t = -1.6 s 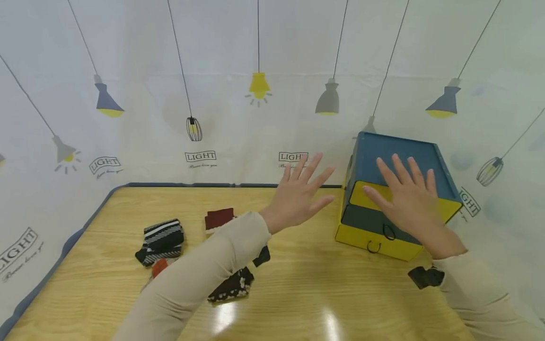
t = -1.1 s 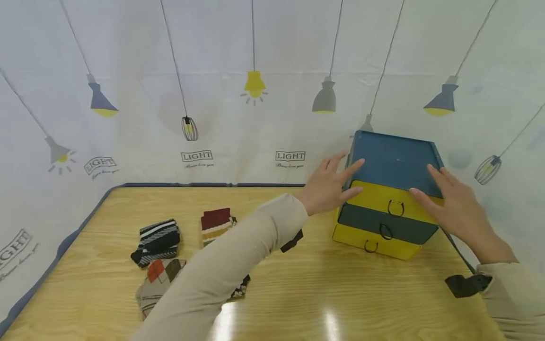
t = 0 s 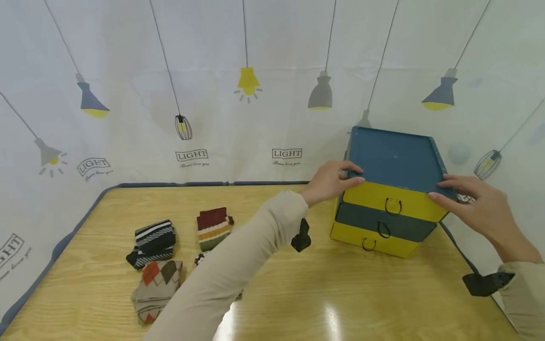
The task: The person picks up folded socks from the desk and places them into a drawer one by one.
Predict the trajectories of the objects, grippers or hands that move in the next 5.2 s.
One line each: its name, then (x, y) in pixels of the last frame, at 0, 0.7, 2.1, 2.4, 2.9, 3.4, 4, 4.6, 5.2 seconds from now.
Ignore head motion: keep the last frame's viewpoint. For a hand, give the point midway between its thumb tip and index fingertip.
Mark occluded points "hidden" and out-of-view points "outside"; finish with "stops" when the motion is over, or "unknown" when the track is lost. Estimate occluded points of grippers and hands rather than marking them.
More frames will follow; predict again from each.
blue and yellow drawer cabinet: (392, 182) (370, 181) (284, 171) (282, 169) (283, 169) (282, 169) (282, 163) stops
yellow drawer with loop handle: (393, 200) (372, 201) (289, 189) (286, 187) (286, 187) (287, 187) (287, 187) (288, 187) (290, 198)
blue drawer with loop handle: (385, 224) (364, 225) (278, 212) (277, 209) (277, 210) (278, 210) (291, 214) stops
left hand: (360, 178) (338, 178) (259, 176) (257, 173) (257, 174) (256, 171) (286, 201) (292, 201) (293, 215)
right hand: (428, 190) (405, 191) (319, 174) (316, 172) stops

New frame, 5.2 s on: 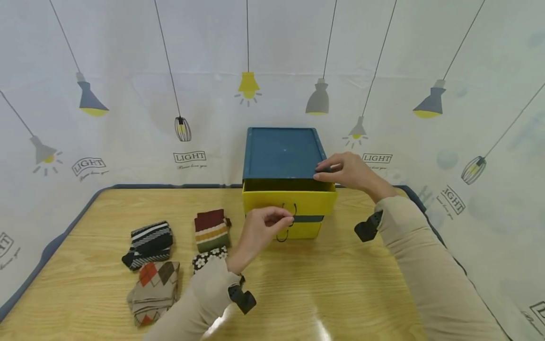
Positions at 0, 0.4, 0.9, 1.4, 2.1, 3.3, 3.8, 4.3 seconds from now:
yellow drawer with loop handle: (290, 200) (291, 209) (292, 218) stops
left hand: (293, 216) (295, 237) (298, 260) (298, 267) (220, 265) (164, 262) (164, 263) (163, 269)

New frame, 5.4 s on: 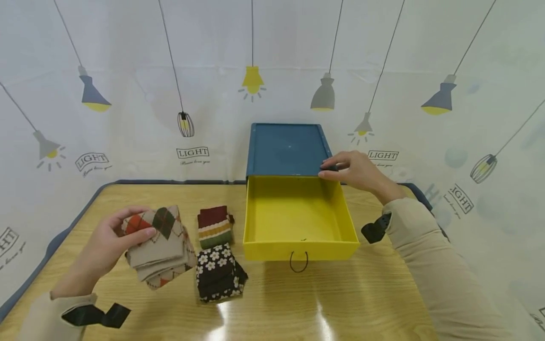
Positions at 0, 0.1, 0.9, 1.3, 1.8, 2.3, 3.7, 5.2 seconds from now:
beige argyle folded socks: (159, 245) (167, 235) (302, 194) (320, 200) (326, 208) (323, 215) stops
left hand: (161, 217) (169, 207) (295, 168) (319, 177) (324, 186) (319, 193) (223, 194) (152, 228)

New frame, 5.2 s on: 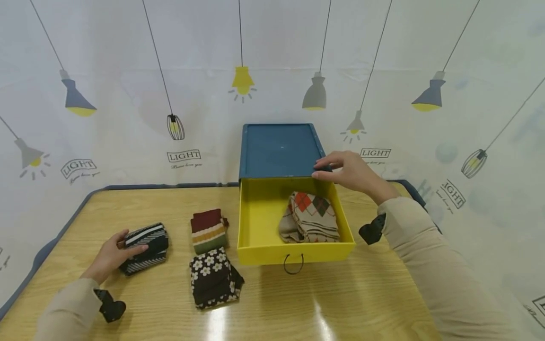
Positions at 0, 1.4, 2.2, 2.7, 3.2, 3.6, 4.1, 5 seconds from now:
black and white striped folded socks: (146, 248) (147, 248) (168, 223) (201, 202) (266, 200) (273, 202) (281, 214) (276, 219)
left hand: (144, 234) (149, 228) (166, 205) (195, 182) (257, 176) (269, 179) (279, 195) (274, 196)

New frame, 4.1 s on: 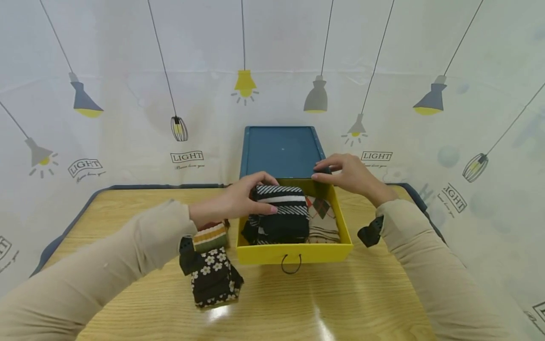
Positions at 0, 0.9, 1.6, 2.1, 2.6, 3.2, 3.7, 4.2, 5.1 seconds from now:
yellow drawer with loop handle: (293, 248) (293, 248) (293, 248) (293, 248) (293, 240) (291, 234) (290, 211) (288, 195) (285, 190)
left hand: (279, 196) (273, 197) (277, 213) (283, 270) (293, 270) (292, 260) (290, 230) (288, 208) (281, 199)

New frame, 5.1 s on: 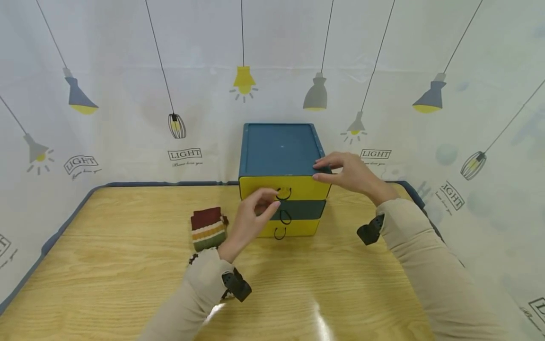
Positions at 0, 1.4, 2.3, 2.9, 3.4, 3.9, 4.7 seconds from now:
blue drawer with loop handle: (288, 210) (285, 215) (291, 241) (291, 247) stops
dark floral folded socks: (194, 260) (194, 260) (194, 260) (194, 260) (194, 260) (194, 260) (212, 278)
left hand: (280, 198) (292, 231) (301, 286) (300, 297) (243, 286) (206, 249) (210, 260)

